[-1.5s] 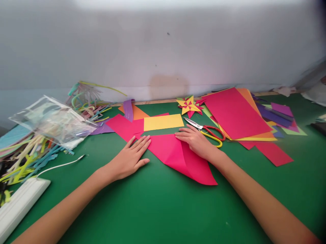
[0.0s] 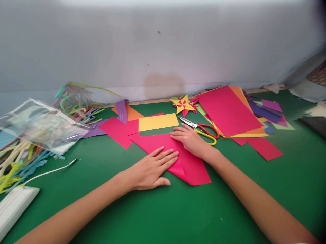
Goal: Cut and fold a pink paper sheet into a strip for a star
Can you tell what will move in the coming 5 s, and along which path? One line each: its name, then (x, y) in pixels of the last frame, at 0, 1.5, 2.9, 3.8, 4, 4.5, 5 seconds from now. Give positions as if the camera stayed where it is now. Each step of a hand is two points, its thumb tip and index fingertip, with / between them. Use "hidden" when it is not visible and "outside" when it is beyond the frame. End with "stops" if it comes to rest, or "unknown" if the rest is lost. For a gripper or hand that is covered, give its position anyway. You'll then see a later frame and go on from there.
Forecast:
left hand: (171, 187)/(180, 159) (177, 186)/(184, 159) (156, 160)/(159, 141) (159, 189)/(170, 163) (158, 192)/(171, 171) (177, 200)/(183, 172) (179, 220)/(187, 185)

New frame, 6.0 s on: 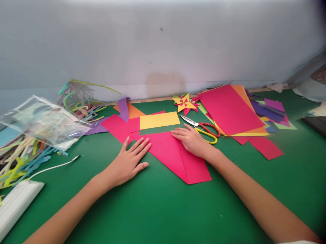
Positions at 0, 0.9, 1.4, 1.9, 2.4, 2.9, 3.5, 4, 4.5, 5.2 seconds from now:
left hand: (149, 164)/(153, 144) (153, 164)/(158, 146) (153, 183)/(161, 160) (153, 174)/(158, 157) (171, 170)/(175, 148) (170, 195)/(179, 168) (170, 198)/(180, 171) (146, 160)/(150, 141) (138, 156)/(143, 142) (137, 155)/(141, 141)

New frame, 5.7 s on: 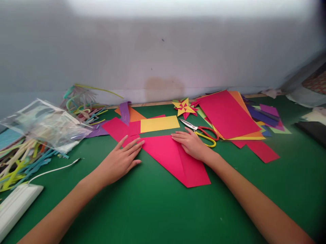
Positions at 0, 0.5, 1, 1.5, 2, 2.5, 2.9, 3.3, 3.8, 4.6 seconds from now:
left hand: (141, 161)/(145, 146) (141, 159)/(145, 147) (144, 164)/(150, 149) (147, 168)/(152, 154) (148, 177)/(156, 160) (153, 180)/(160, 158) (154, 187)/(163, 165) (163, 189)/(168, 165) (166, 195)/(172, 172) (172, 204)/(181, 180)

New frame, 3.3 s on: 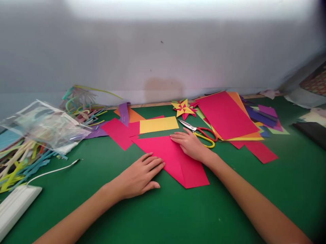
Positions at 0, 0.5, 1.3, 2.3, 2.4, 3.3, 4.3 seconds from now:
left hand: (161, 190)/(167, 166) (164, 196)/(170, 173) (170, 205)/(179, 181) (178, 209)/(185, 187) (178, 211)/(185, 188) (179, 215)/(184, 188) (180, 218)/(185, 192)
right hand: (181, 142)/(169, 140) (181, 142)/(169, 140) (181, 142)/(169, 140) (180, 141)/(169, 140) (180, 141)/(169, 140) (171, 144)/(169, 139) (172, 145)/(166, 135)

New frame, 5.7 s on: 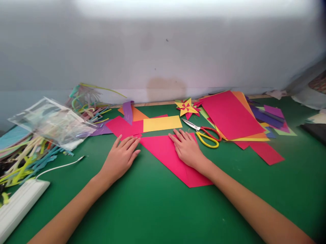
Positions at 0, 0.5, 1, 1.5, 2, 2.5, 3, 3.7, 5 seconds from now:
folded pink paper sheet: (175, 157) (175, 156) (175, 156) (175, 155) (176, 155) (176, 155) (176, 155) (175, 148) (179, 153)
left hand: (140, 151)/(142, 139) (141, 138)/(140, 138) (143, 130)/(139, 133) (145, 133)/(138, 137) (147, 132)/(147, 139) (149, 138)/(146, 139) (142, 131)/(141, 129) (159, 137)/(158, 140) (176, 159)/(173, 163)

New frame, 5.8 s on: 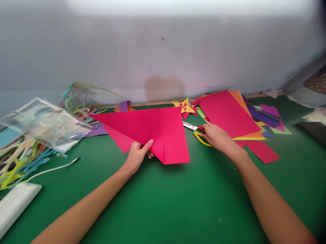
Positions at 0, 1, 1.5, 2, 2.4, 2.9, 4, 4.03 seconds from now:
folded pink paper sheet: (153, 129) (151, 129) (150, 129) (133, 84) (118, 68) (125, 75) (136, 82) (136, 82)
scissors with red and yellow handles: (198, 130) (194, 123) (196, 122) (185, 147) (180, 151) (178, 155) (181, 154) (181, 154)
left hand: (155, 141)/(152, 153) (154, 142)/(152, 154) (151, 138)/(150, 147) (148, 102)/(147, 110) (139, 91)/(139, 100) (149, 99)/(150, 111) (157, 106)/(157, 122) (157, 106)/(157, 122)
right hand: (201, 134)/(202, 130) (186, 131)/(191, 129) (187, 130)/(192, 129) (194, 149)/(169, 157) (177, 151)/(172, 160) (173, 156)/(171, 163) (175, 155)/(173, 163) (175, 155)/(173, 162)

